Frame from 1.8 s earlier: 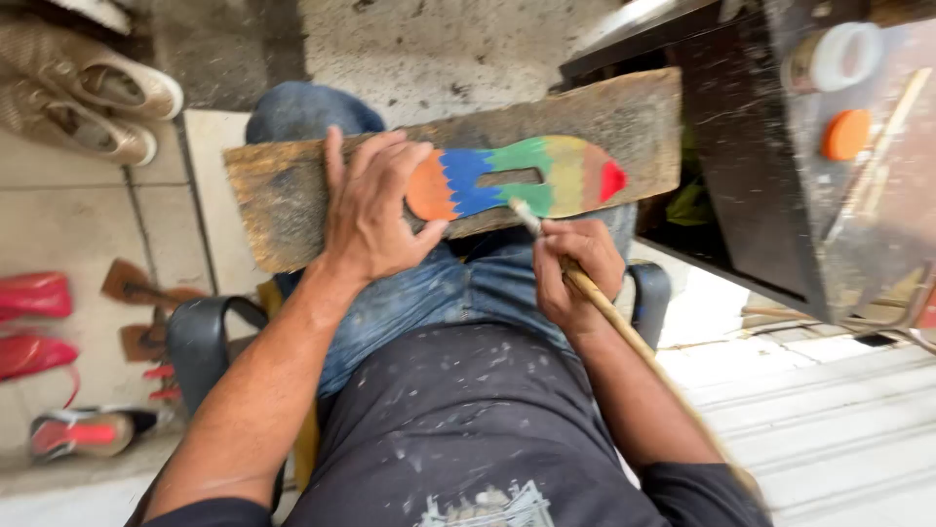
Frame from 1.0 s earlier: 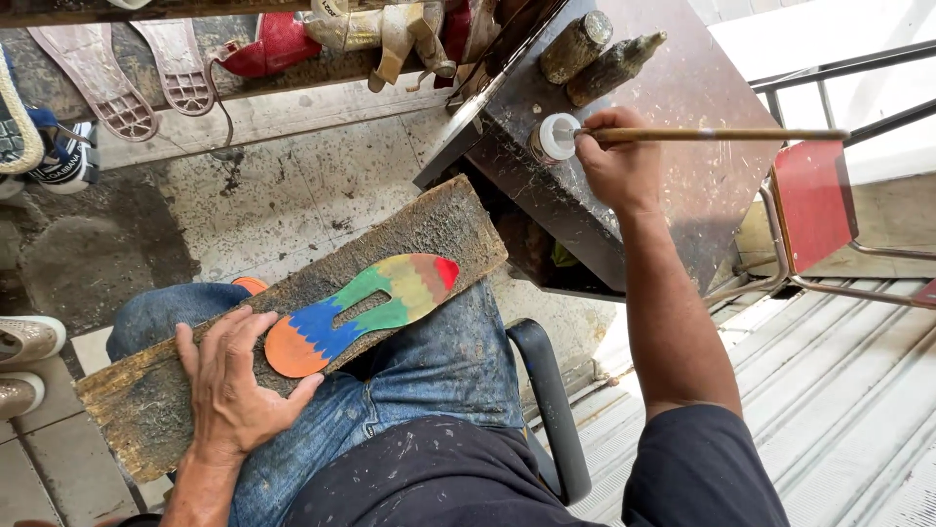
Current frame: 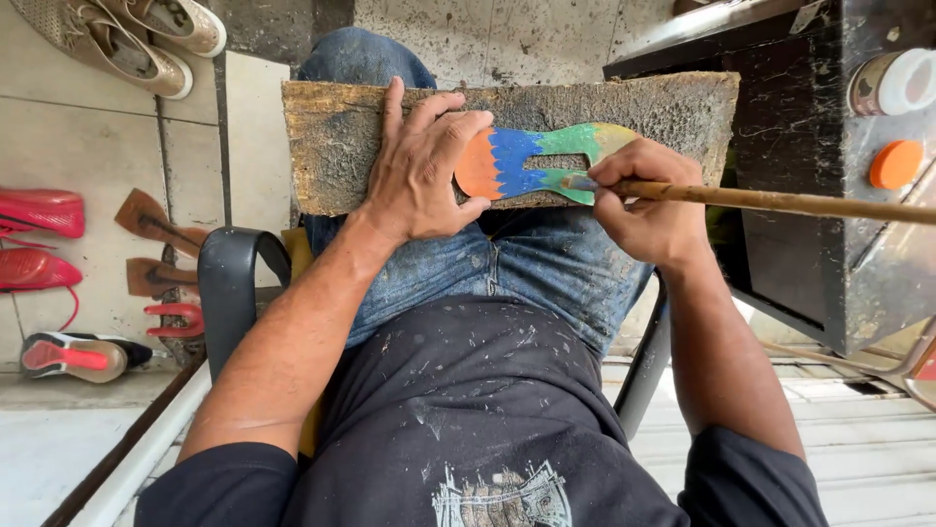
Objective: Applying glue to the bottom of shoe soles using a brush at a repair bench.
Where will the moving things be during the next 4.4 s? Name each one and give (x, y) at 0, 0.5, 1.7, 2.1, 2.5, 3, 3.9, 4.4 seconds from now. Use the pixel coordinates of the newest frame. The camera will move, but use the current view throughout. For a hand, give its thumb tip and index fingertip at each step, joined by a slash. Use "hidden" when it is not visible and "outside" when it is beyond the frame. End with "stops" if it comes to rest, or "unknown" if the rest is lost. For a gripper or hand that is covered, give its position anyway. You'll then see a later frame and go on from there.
long wooden-handled glue brush: (749, 199) (782, 242) (717, 308) (660, 336) (701, 353) (608, 304) (711, 204) (854, 297)
multicolored sole with slot: (548, 161) (563, 165) (569, 162) (567, 165) (567, 166) (563, 163) (541, 163) (583, 161)
left hand: (491, 202)/(485, 119) (487, 202)/(488, 120) (488, 204)/(489, 119) (487, 206)/(487, 123) (490, 208)/(488, 122) (483, 203)/(486, 120) (482, 198)/(487, 105) (492, 202)/(525, 112)
right hand: (606, 187)/(599, 188) (644, 208)/(637, 207) (551, 221)/(552, 227) (543, 230)/(547, 239) (611, 237)/(609, 250) (506, 193)/(515, 202) (555, 113)/(573, 121) (740, 181)/(746, 198)

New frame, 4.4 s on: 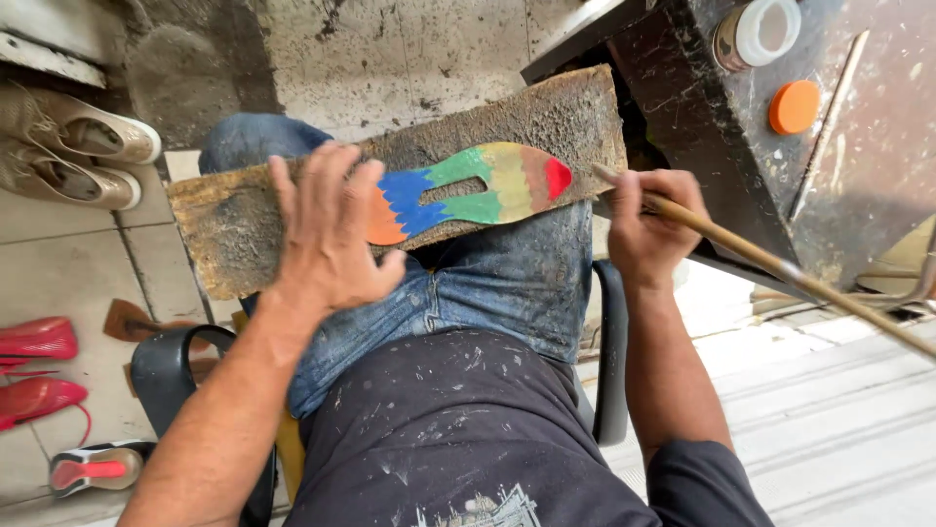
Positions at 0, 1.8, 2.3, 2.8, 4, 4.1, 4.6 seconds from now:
long wooden-handled glue brush: (760, 259) hidden hidden hidden (628, 176) (624, 191) (611, 206)
multicolored sole with slot: (462, 190) outside outside outside stops
left hand: (387, 250)/(379, 165) outside outside outside (424, 203)/(413, 132) (421, 231)/(402, 169) outside

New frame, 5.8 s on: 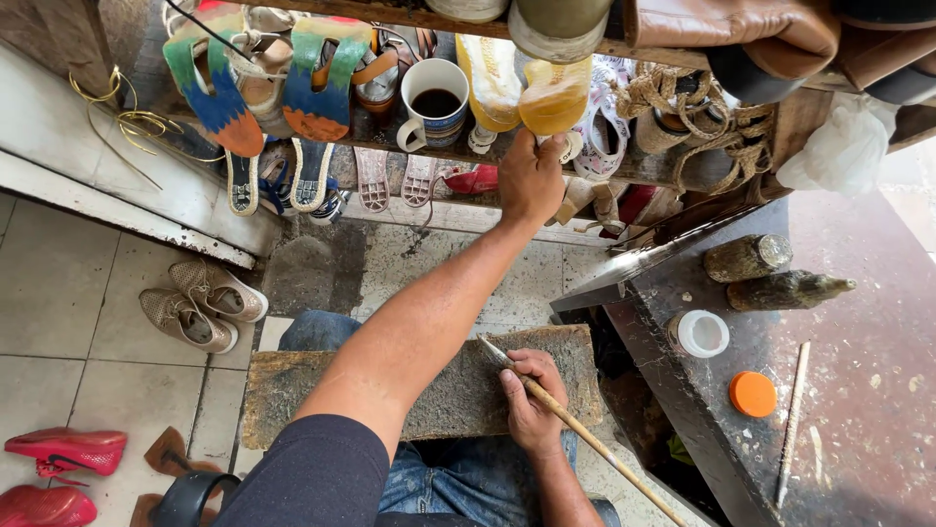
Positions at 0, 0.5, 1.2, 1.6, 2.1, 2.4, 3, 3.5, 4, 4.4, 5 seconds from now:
long wooden-handled glue brush: (582, 432) (627, 399) (536, 376) (572, 398) outside (927, 434) (918, 422) (662, 443) (603, 413) (600, 416) (595, 439)
white shoe with yellow sole: (556, 91) (508, 185) (446, 494) (406, 482) (420, 430) (439, 393) (436, 368) (412, 383) (383, 369) (388, 362) (389, 377)
left hand: (558, 133)/(550, 148) (480, 270)/(492, 275) (351, 511)/(394, 399) (389, 500)/(431, 416) (408, 490)/(440, 357) (452, 455)/(438, 327) (463, 424)/(445, 309) (450, 408)/(434, 320) (413, 409)/(408, 303) (410, 403)/(412, 296) (411, 423)/(421, 318)
right hand: (507, 371)/(515, 372) (536, 371)/(529, 373) (459, 475)/(463, 448) (499, 473)/(500, 451) (788, 396)/(798, 402) (751, 357)/(755, 347) (773, 358)/(798, 361) (567, 432)/(590, 407) (488, 394)/(515, 384) (477, 390)/(506, 383) (477, 417)/(494, 413)

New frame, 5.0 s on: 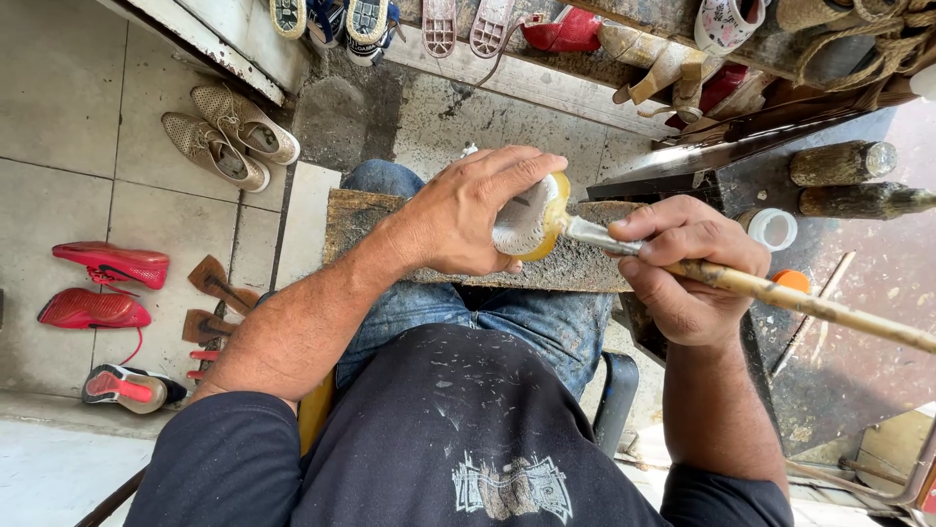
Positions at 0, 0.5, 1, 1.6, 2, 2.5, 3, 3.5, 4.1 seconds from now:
long wooden-handled glue brush: (753, 285) (770, 280) (767, 307) (757, 306) (764, 308) (771, 270) (795, 265) (784, 293) (803, 287)
white shoe with yellow sole: (531, 217) (534, 209) (536, 210) (531, 216) (530, 226) (534, 203) (543, 191) (539, 195) (539, 217)
left hand: (522, 265)/(562, 164) (542, 257)/(575, 151) (538, 256)/(576, 150) (520, 266)/(565, 161) (507, 282)/(574, 181) (540, 271)/(581, 149) (559, 237)/(586, 115) (547, 232)/(582, 122) (522, 283)/(593, 164)
right hand: (623, 260)/(643, 258) (630, 249)/(660, 247) (624, 261)/(654, 264) (612, 267)/(639, 270) (632, 277)/(644, 287) (619, 261)/(640, 258) (639, 221)/(672, 222) (634, 243)/(665, 242) (627, 249)/(647, 256)

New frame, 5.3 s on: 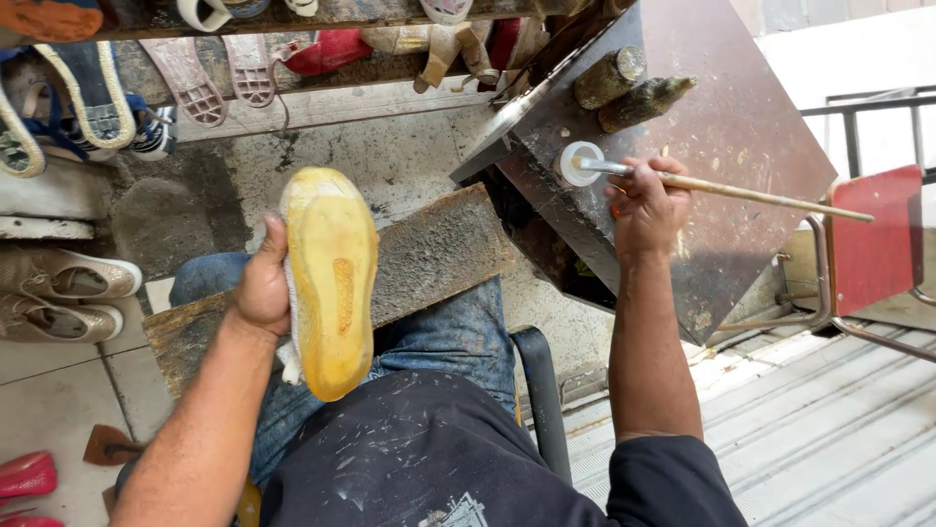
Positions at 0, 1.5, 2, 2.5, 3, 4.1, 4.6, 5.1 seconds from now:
long wooden-handled glue brush: (724, 189) (484, 265) (471, 270) (478, 178) (424, 245) (440, 181) (460, 247) (511, 258)
white shoe with yellow sole: (329, 281) (334, 307) (324, 304) (330, 306) (319, 312) (329, 319) (335, 334) (345, 348)
left hand: (278, 215)/(350, 210) (283, 234)/(361, 252) (263, 236)/(358, 253) (284, 240)/(355, 264) (258, 225)/(358, 240) (278, 245)/(369, 254) (292, 257)/(361, 263) (284, 323)/(384, 306)
right hand: (641, 168)/(656, 167) (363, 262)/(395, 253) (369, 293)/(385, 298) (369, 200)/(393, 186) (336, 297)/(352, 296) (334, 221)/(360, 197) (359, 293)/(380, 285) (430, 306)/(440, 304)

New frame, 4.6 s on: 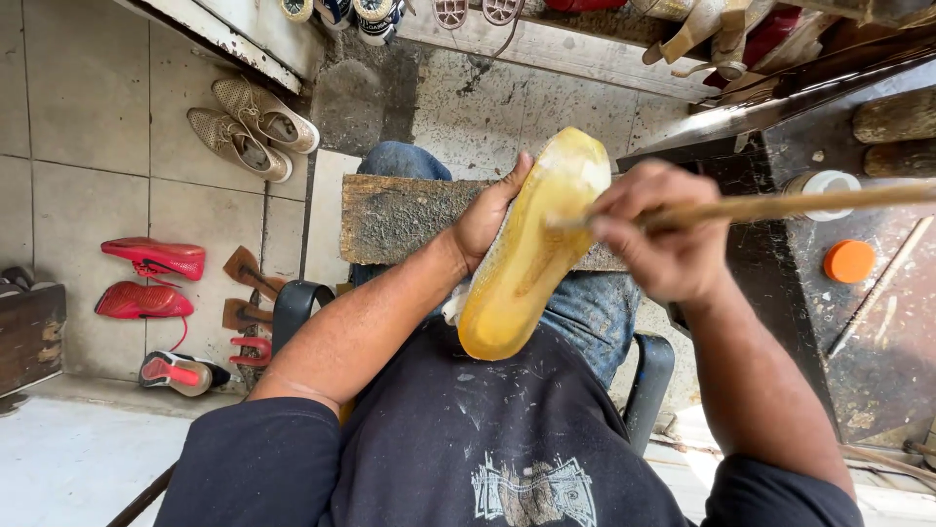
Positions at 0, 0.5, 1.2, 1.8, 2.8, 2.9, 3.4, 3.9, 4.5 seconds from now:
long wooden-handled glue brush: (746, 208) (792, 242) outside (876, 295) (730, 231) (718, 248) (708, 283) (759, 200) (734, 240)
white shoe with yellow sole: (532, 244) (529, 262) (572, 230) (540, 212) (543, 215) (546, 218) (551, 218) (551, 218) (558, 212)
left hand: (535, 156)/(586, 190) (497, 214)/(574, 241) (523, 231)/(563, 197) (503, 282)/(490, 211) (519, 279)/(506, 206) (526, 279)/(510, 206) (529, 276)/(519, 206) (522, 275)/(518, 207) (534, 269)/(530, 200)
right hand: (602, 213)/(628, 214) (661, 255)/(671, 257) (866, 196)/(883, 186) (862, 231)/(832, 236) (588, 201)/(605, 203) (576, 218)/(593, 220) (577, 228)/(597, 232) (621, 166)/(635, 170) (612, 210)/(631, 212)

